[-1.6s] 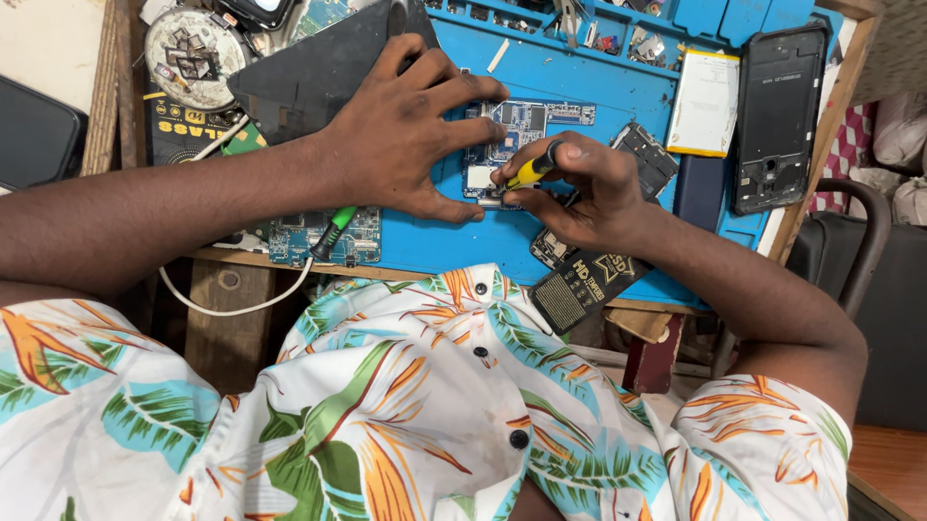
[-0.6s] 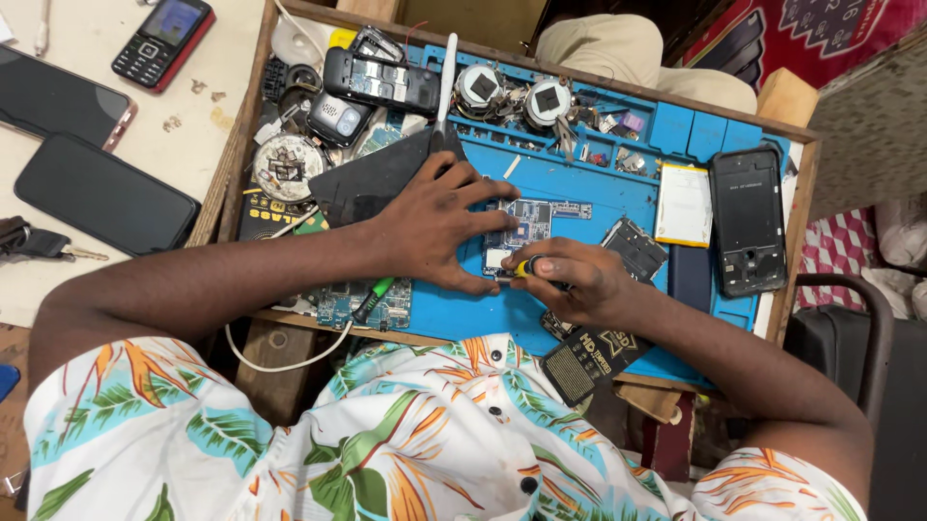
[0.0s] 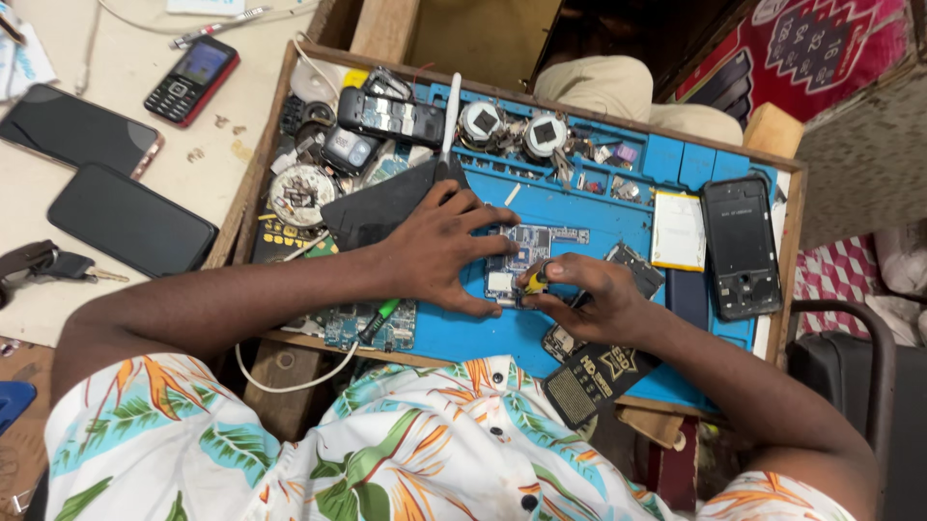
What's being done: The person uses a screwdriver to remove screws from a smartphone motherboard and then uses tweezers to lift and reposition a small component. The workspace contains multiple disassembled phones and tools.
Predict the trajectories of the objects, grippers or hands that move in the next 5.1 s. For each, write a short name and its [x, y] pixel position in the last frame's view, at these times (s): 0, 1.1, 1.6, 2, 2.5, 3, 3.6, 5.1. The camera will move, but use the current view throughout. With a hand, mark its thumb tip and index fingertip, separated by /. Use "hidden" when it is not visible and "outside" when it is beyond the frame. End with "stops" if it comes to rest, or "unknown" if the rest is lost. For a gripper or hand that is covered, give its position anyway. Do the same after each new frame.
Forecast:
yellow and black screwdriver: [536, 281] [583, 209] [589, 209] [571, 237] [547, 285] [550, 275] [557, 245] [561, 244]
left hand: [492, 313]/[508, 248] [499, 320]/[514, 252] [497, 321]/[514, 252] [493, 319]/[510, 251] [492, 318]/[509, 250] [491, 319]/[508, 249] [490, 318]/[507, 249] [488, 323]/[539, 224]
right hand: [531, 304]/[547, 269] [569, 254]/[593, 161] [573, 244]/[622, 167] [557, 264]/[595, 216] [541, 299]/[556, 277] [538, 296]/[562, 254] [541, 265]/[581, 231] [550, 255]/[590, 228]

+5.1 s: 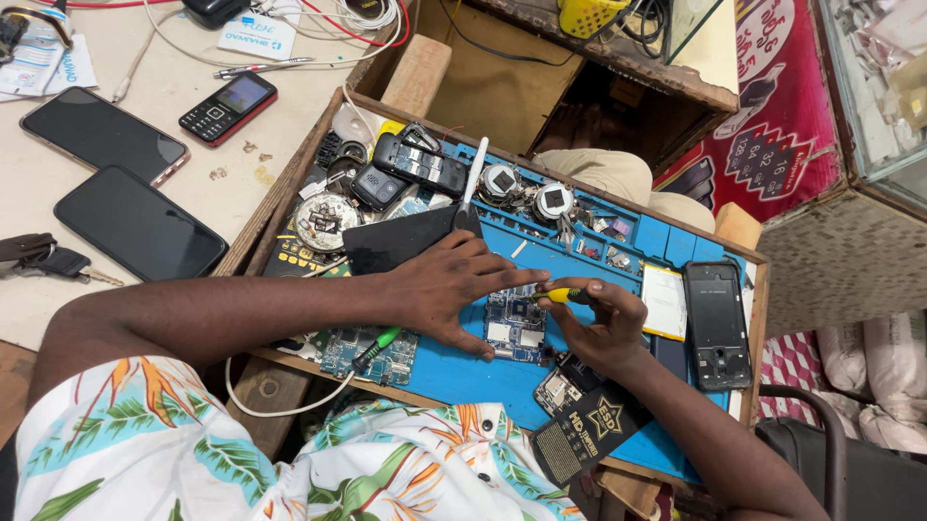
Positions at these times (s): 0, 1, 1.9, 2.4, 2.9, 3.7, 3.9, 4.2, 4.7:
yellow and black screwdriver: [561, 295] [562, 294] [536, 363] [576, 322] [585, 307] [584, 281] [583, 285] [562, 291] [559, 289]
left hand: [486, 365]/[542, 274] [485, 367]/[542, 277] [488, 368]/[543, 279] [491, 364]/[536, 290] [494, 367]/[539, 290] [486, 361]/[528, 288] stops
right hand: [548, 306]/[590, 283] [547, 299]/[585, 292] [538, 369]/[548, 367] [561, 338]/[599, 306] [570, 326]/[613, 288] [571, 297]/[607, 263] [568, 306]/[606, 273] [545, 310]/[581, 279] [543, 313]/[584, 275]

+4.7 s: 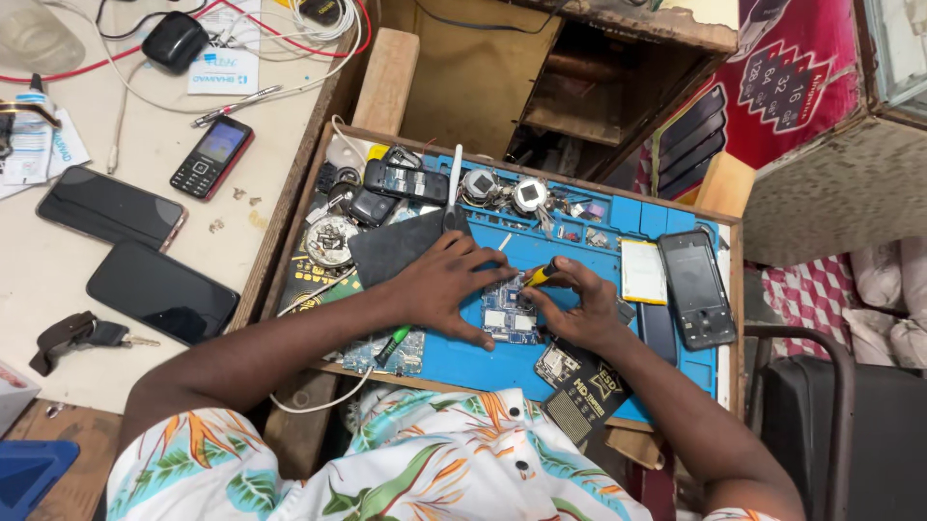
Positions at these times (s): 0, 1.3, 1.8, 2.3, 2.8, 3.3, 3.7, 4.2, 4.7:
yellow and black screwdriver: [539, 275] [555, 258] [555, 257] [559, 255] [547, 264] [547, 263] [548, 263] [546, 261] [557, 248]
right hand: [530, 299]/[558, 260] [544, 275]/[577, 228] [544, 277]/[577, 229] [548, 271]/[583, 227] [540, 284]/[571, 236] [542, 280]/[571, 232] [541, 282]/[569, 235] [540, 279]/[569, 231] [546, 266]/[582, 221]

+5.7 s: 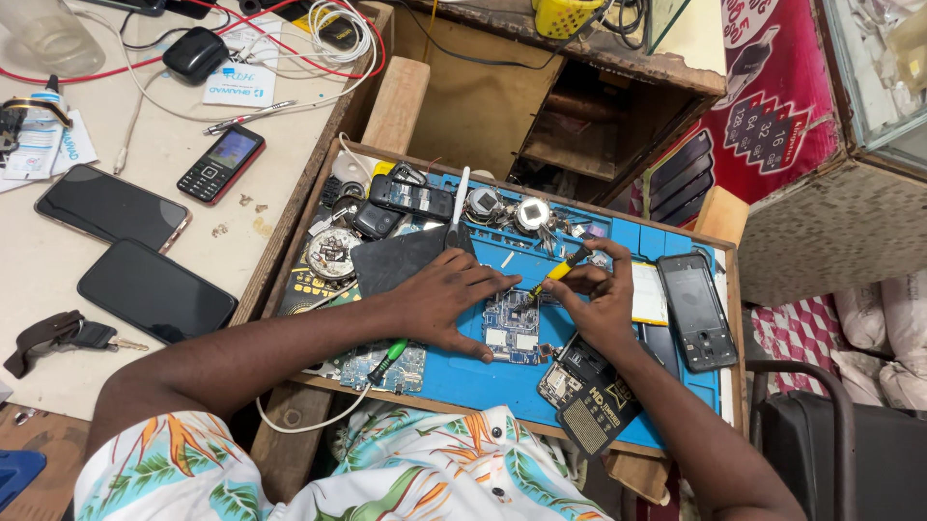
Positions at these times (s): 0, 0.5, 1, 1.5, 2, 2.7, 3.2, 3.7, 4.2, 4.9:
left hand: [486, 365]/[514, 279] [488, 367]/[518, 261] [482, 367]/[518, 257] [477, 370]/[517, 258] stops

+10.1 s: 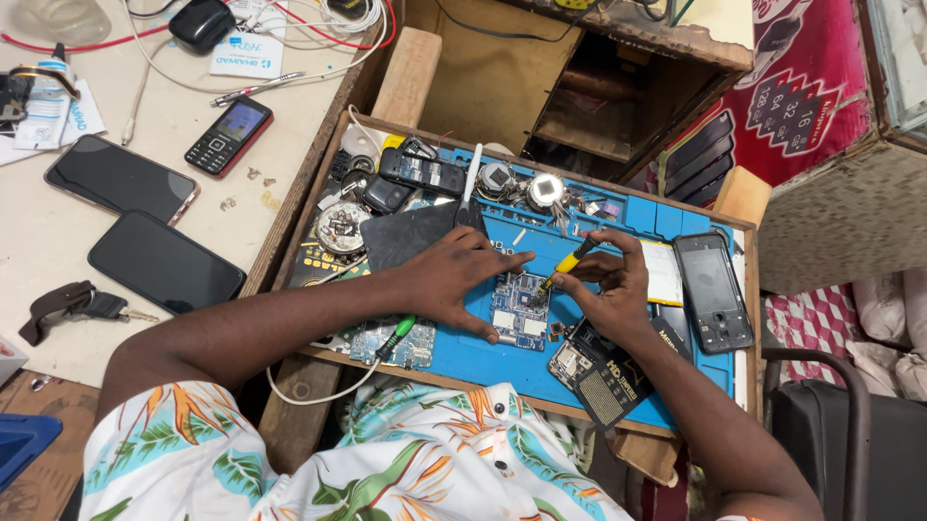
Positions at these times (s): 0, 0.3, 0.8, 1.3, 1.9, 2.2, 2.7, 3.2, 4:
yellow and black screwdriver: [568, 262] [568, 263] [567, 262] [567, 261] [568, 260] [572, 255] [579, 249] [582, 248] [560, 262]
right hand: [560, 280]/[591, 237] [562, 280]/[592, 234] [561, 280]/[590, 235] [561, 278]/[591, 230] [563, 277]/[593, 231] [567, 272]/[599, 229] [571, 264]/[607, 223] [572, 264]/[608, 224] [555, 277]/[591, 233]

